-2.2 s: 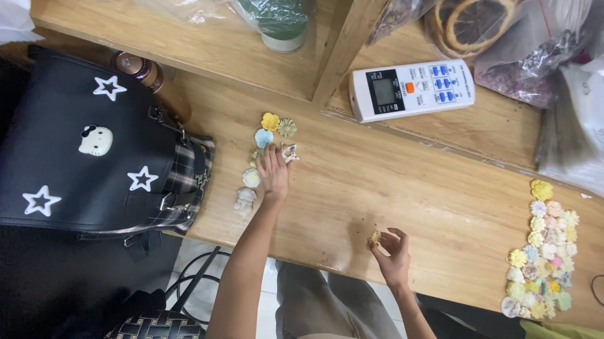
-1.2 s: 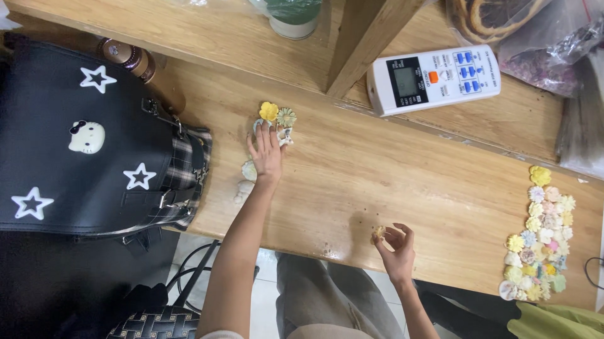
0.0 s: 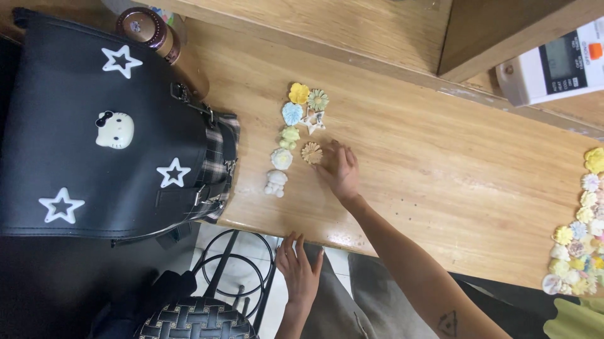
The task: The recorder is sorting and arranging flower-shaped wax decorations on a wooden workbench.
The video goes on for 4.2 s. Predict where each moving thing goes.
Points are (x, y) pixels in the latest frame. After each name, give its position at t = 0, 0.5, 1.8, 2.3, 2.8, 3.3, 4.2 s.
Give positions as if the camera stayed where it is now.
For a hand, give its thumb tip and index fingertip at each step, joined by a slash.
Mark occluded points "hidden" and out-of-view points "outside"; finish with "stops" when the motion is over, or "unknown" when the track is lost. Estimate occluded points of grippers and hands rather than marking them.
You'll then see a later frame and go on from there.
tan wax daisy: (311, 153) (312, 140) (327, 149) stops
pale yellow wax daisy: (563, 234) (563, 234) (563, 234) (563, 234) (563, 234) (569, 238) (499, 234)
left hand: (322, 253)/(300, 236) (322, 257)/(301, 240) (488, 272)/(489, 251) (529, 265)/(546, 249) (526, 230)/(551, 234) (534, 236)/(558, 219) (463, 233)/(459, 217)
right hand: (317, 166)/(329, 145) (314, 152)/(330, 131) (541, 290)/(559, 291) (564, 275)/(589, 269) (553, 257)/(574, 251) (553, 261)/(574, 254) (543, 261)/(561, 244)

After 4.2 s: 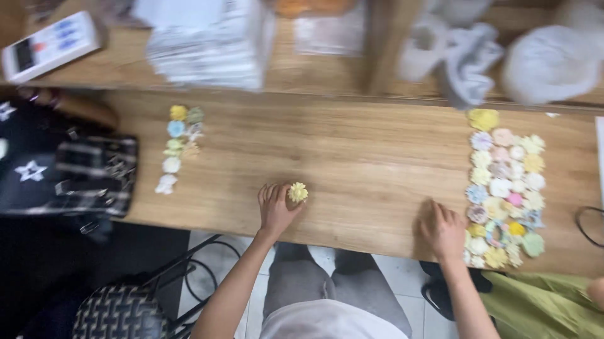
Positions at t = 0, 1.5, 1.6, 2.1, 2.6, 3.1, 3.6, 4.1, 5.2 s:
pale yellow wax daisy: (297, 192) (182, 179) (183, 177) (196, 169) stops
small white wax figure: hidden (257, 239) (246, 238) (211, 224) (180, 196) (176, 195) (190, 190) (188, 190) (195, 185)
left hand: (303, 203)/(291, 188) (185, 189)/(154, 176) (186, 188)/(152, 175) (183, 191)/(149, 172) (177, 216)/(145, 198) (179, 209)/(143, 193) (183, 202)/(146, 185) (181, 203)/(148, 185) (182, 199)/(155, 183)
right hand: (423, 224)/(433, 203) (253, 246)/(255, 221) (242, 244)/(243, 221) (208, 231)/(207, 208) (180, 203)/(177, 185) (174, 204)/(184, 181) (185, 198)/(201, 178) (187, 200)/(197, 170) (270, 252)/(294, 224)

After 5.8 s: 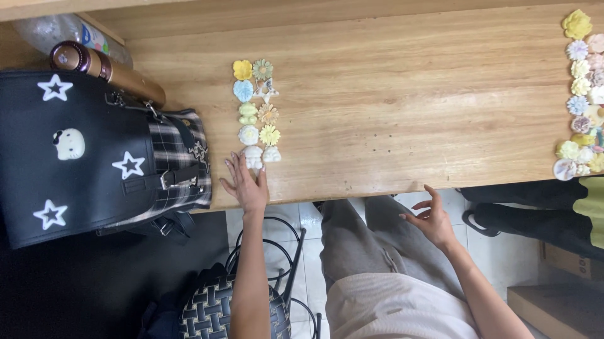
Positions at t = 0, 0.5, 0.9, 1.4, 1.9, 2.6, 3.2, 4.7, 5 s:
pale green wax flower: (568, 150) (568, 150) (568, 150) (568, 150) (556, 141) (482, 167) (271, 191) (256, 178) (254, 178)
round white patterned wax disc: (564, 169) (564, 169) (564, 169) (564, 169) (558, 160) (556, 165) (389, 156) (280, 172) (279, 172)
left hand: (264, 169)/(240, 154) (275, 181)/(236, 172) (384, 181)/(353, 154) (528, 180)/(524, 161) (549, 154)/(551, 132) (486, 175)/(467, 162) (284, 195)/(265, 193) (266, 187)/(242, 173) (263, 188)/(244, 174)
right hand: (404, 218)/(428, 187) (415, 213)/(439, 181) (491, 194)/(513, 172) (556, 185)/(543, 187) (544, 170)/(532, 172) (545, 175)/(537, 177) (402, 165)/(396, 166) (291, 173)/(297, 177) (288, 172)/(298, 174)

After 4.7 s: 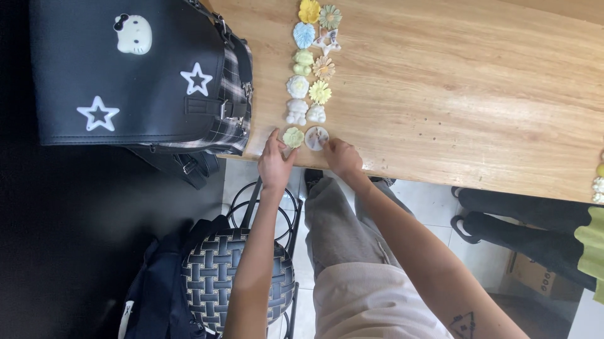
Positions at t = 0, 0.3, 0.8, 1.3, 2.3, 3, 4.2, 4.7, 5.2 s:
pale green wax flower: (293, 137) (291, 137) (289, 137) (289, 137) (297, 151) stops
round white patterned wax disc: (316, 138) (313, 137) (312, 136) (312, 137) (317, 151) stops
white and purple wax daisy: outside outside outside outside outside outside outside outside (561, 193)
left hand: (297, 150)/(276, 129) (293, 151)/(277, 131) (290, 151)/(277, 132) (291, 152)/(276, 132) (428, 184)/(426, 156) (556, 230)/(564, 202) (575, 175)/(556, 157) (582, 149)/(578, 148) (526, 192)/(518, 187)
right hand: (324, 142)/(327, 148) (321, 141)/(328, 145) (320, 140)/(328, 143) (319, 140)/(327, 143) (523, 221)/(518, 218) outside outside outside (603, 118)/outside

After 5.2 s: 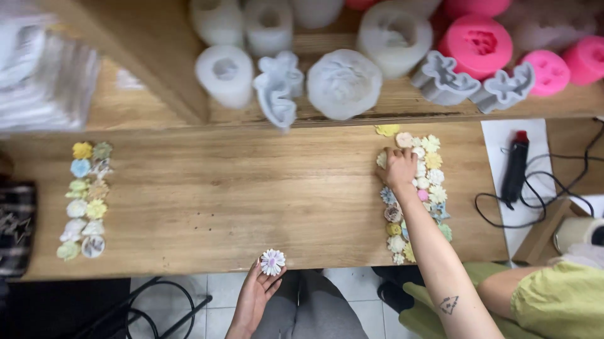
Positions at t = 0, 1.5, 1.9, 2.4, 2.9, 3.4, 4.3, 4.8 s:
white and purple wax daisy: (272, 262) (107, 269) (110, 272) (101, 236) (127, 219) (129, 215) (125, 191) (127, 155)
cream wax flower: (382, 159) (117, 166) (118, 157) (98, 159) (118, 166) (138, 174) (113, 196) (114, 201)
left hand: (255, 264)/(271, 256) (90, 276)/(117, 261) (95, 279)/(121, 266) (75, 245)/(109, 231) (105, 224)/(134, 215) (102, 222)/(133, 215) (111, 194)/(139, 189) (105, 230)/(132, 222)
right hand: (378, 169)/(385, 150) (119, 174)/(112, 154) (117, 165)/(115, 148) (101, 173)/(105, 165) (129, 185)/(133, 166) (145, 184)/(143, 165) (112, 204)/(101, 178) (130, 166)/(120, 142)

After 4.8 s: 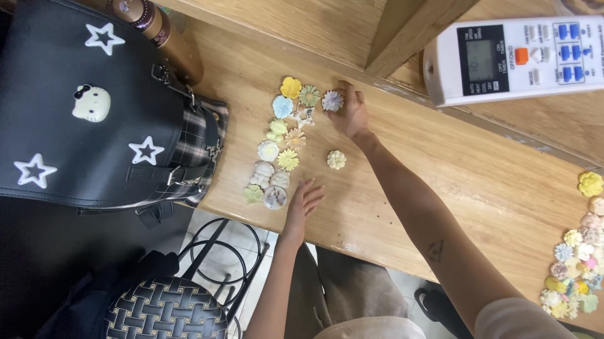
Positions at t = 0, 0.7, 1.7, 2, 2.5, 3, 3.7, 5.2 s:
cream wax flower: (336, 159) (336, 159) (327, 124) (327, 124) (330, 119) stops
cream wax flower: (573, 237) (573, 237) (573, 237) (573, 237) (573, 237) (573, 237) (573, 237) outside
left hand: (301, 184)/(313, 179) (305, 196)/(315, 191) (310, 201)/(315, 200) (312, 203)/(315, 202) (315, 209)/(317, 205) (391, 213)/(392, 215) (473, 256)/(463, 253) (540, 257)/(566, 238)
right hand: (327, 114)/(339, 83) (339, 157)/(352, 136) (326, 135)/(343, 117) (327, 135)/(343, 118) (337, 141)/(353, 125) (422, 230)/(431, 219) (566, 272)/(591, 270) outside

